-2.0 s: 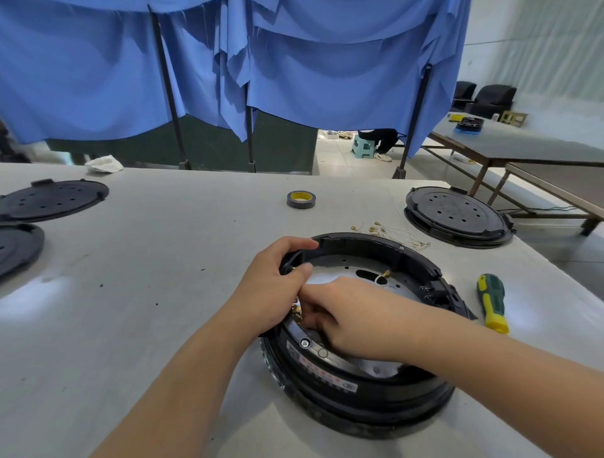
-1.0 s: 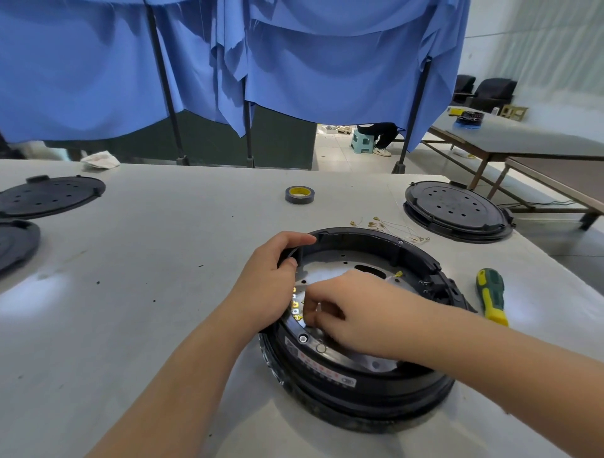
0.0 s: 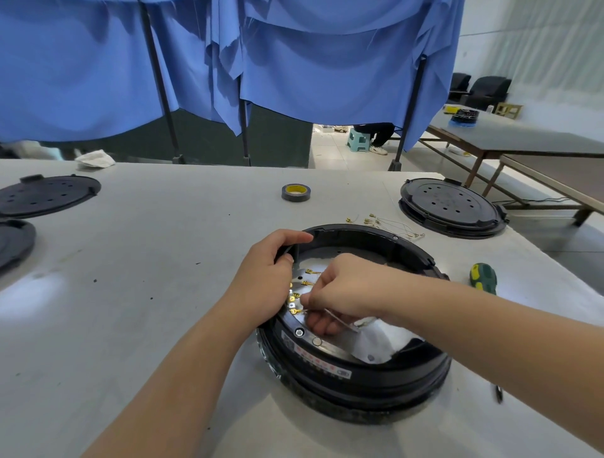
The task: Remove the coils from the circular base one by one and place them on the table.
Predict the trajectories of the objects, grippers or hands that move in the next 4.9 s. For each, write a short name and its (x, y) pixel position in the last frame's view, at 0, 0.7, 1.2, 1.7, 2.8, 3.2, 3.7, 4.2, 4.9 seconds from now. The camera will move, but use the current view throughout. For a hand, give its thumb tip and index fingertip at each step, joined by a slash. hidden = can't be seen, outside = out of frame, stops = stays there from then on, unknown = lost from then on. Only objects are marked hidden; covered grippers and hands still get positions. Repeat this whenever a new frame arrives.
round black base with metal plate: (355, 321) (355, 320) (354, 320) (356, 323) (359, 323) (357, 325) (357, 325) (358, 322) (327, 324)
white wire with brass terminals: (328, 304) (324, 272) (325, 269) (327, 269) (347, 189) (427, 147) (383, 193) (371, 217) (380, 218)
left hand: (284, 254)/(314, 235) (283, 254)/(313, 235) (283, 254)/(313, 234) (285, 255)/(312, 234) (286, 257)/(317, 241) (285, 256)/(316, 242) (285, 257)/(317, 243) (285, 257)/(316, 243) (263, 255)/(294, 241)
right hand: (298, 302)/(306, 317) (303, 297)/(306, 301) (306, 295)/(304, 300) (306, 297)/(307, 302) (334, 199)/(339, 220) (395, 106)/(388, 126) (375, 195)/(381, 209) (377, 217)/(376, 223) (411, 217)/(370, 222)

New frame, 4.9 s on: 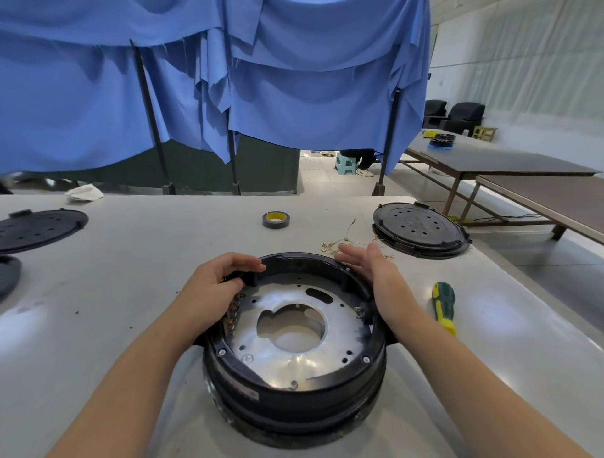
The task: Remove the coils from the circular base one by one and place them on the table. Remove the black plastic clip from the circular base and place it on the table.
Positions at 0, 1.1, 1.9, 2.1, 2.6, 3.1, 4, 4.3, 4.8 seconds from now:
black plastic socket clip: (365, 312) (371, 310) (369, 307) (369, 307) (371, 306) (371, 297) (371, 278) (370, 273) (366, 277)
left hand: (237, 282)/(264, 268) (371, 277)/(365, 322) (371, 281)/(359, 311) (371, 280)/(360, 312) (373, 280)/(361, 311) (368, 292)/(361, 307) (361, 263)/(359, 306) (319, 269)/(309, 251) (296, 295)/(273, 247)
right hand: (370, 243)/(335, 248) (371, 271)/(343, 260) (378, 277)/(345, 263) (376, 277)/(345, 263) (376, 277)/(344, 263) (376, 275)/(343, 264) (362, 269)/(352, 288) (362, 263)/(347, 277) (367, 265)/(351, 269)

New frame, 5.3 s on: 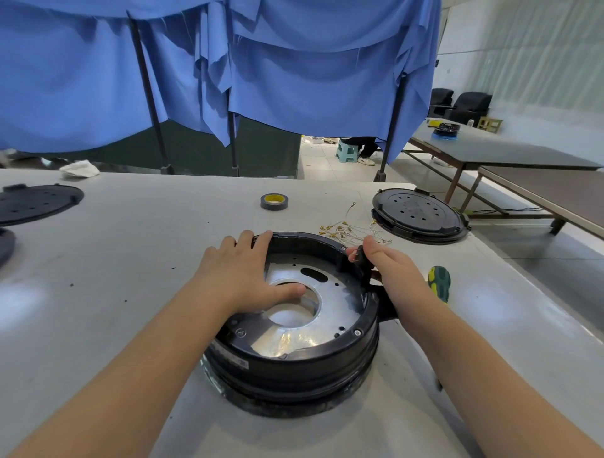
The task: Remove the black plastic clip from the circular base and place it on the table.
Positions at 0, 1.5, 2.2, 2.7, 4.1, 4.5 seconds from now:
round black base with metal plate: (291, 321) (293, 323) (308, 325) (317, 323) (328, 312) (328, 312)
black clip with red switch: (232, 264) (232, 264) (232, 264) (232, 264) (263, 298) (262, 298)
left hand: (309, 288)/(272, 228) (289, 263)/(270, 222) (289, 261)/(266, 233) (257, 249)/(266, 254) (259, 263)/(287, 249) (268, 276)/(290, 248)
right hand: (366, 234)/(344, 257) (369, 241)/(366, 238) (362, 261)/(344, 243) (368, 249)/(346, 231) (276, 288)/(264, 293) (274, 291)/(265, 291)

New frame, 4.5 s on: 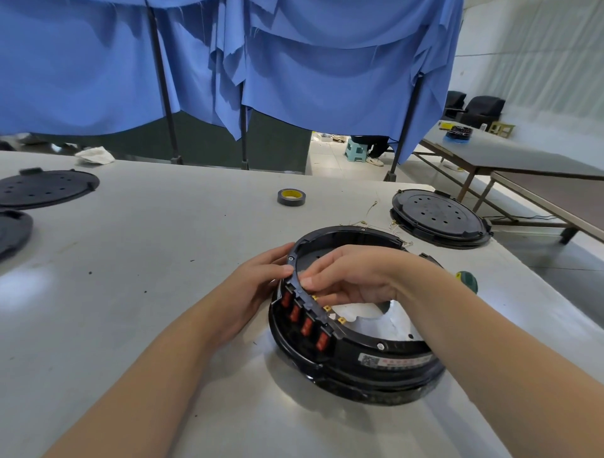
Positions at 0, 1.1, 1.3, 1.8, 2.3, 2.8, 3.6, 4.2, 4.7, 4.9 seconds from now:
round black base with metal plate: (361, 314) (360, 313) (360, 313) (360, 313) (359, 313) (360, 314) (360, 317) (357, 311) (338, 298) (337, 297)
black clip with red switch: (288, 296) (287, 297) (287, 298) (284, 297) (288, 292) (286, 294) (298, 244) (406, 214) (416, 259) hidden
left hand: (296, 273)/(318, 245) (294, 274)/(314, 246) (292, 275)/(312, 247) (293, 273)/(314, 245) (297, 299)/(285, 288) (285, 306)/(279, 298) (302, 245)/(291, 249) (291, 272)/(307, 272) (273, 264)/(288, 264) (271, 264)/(288, 264)
right hand: (300, 288)/(292, 289) (278, 273)/(295, 286) (278, 275)/(299, 286) (277, 269)/(294, 288) (306, 286)/(300, 288) (298, 283)/(300, 292) (305, 218)/(301, 232) (402, 208)/(408, 200) (405, 253)/(410, 251) (410, 255)/(410, 253)

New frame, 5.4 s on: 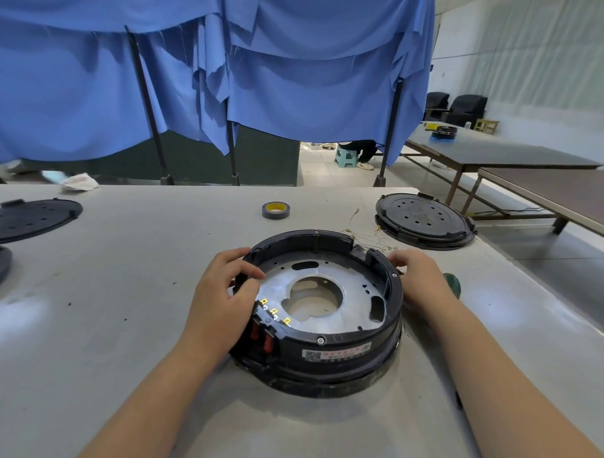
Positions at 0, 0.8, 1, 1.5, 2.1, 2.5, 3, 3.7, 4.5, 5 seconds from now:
round black base with metal plate: (316, 311) (326, 310) (327, 313) stops
left hand: (249, 283)/(266, 279) (258, 282)/(279, 283) (256, 275)/(275, 275) (246, 268)/(258, 265) (285, 337)/(258, 315) (289, 341)/(257, 329) (288, 341)/(257, 333) (287, 341)/(260, 332) (265, 329)/(261, 327) (274, 321)/(266, 322)
right hand: (381, 274)/(378, 267) (330, 236)/(328, 240) (276, 282)/(281, 298) (268, 295)/(280, 318) (266, 291)/(278, 311) (263, 296)/(272, 306) (265, 296)/(267, 299) (273, 303)/(275, 318) (278, 300)/(285, 314) (275, 301)/(282, 315)

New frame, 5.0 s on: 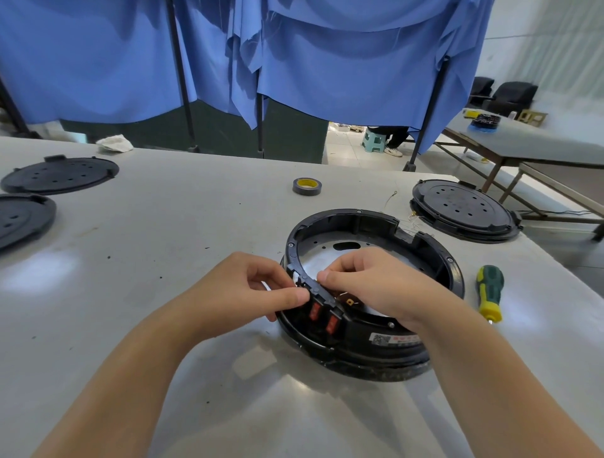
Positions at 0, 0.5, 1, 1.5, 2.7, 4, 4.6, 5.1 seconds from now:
black clip with red switch: (303, 295) (304, 291) (305, 291) (304, 290) (303, 290) (304, 290) (292, 266) (321, 252)
left hand: (312, 294)/(303, 295) (316, 302)/(300, 297) (307, 301)/(294, 305) (308, 301)/(297, 301) (306, 303)/(286, 303) (305, 303)/(281, 298) (295, 270)/(279, 272) (324, 259)/(315, 262)
right hand: (311, 274)/(317, 290) (309, 274)/(318, 292) (305, 263)/(320, 285) (296, 270)/(305, 278) (298, 268)/(301, 274) (301, 268)/(294, 281) (302, 262)/(298, 274) (333, 245)/(312, 239)

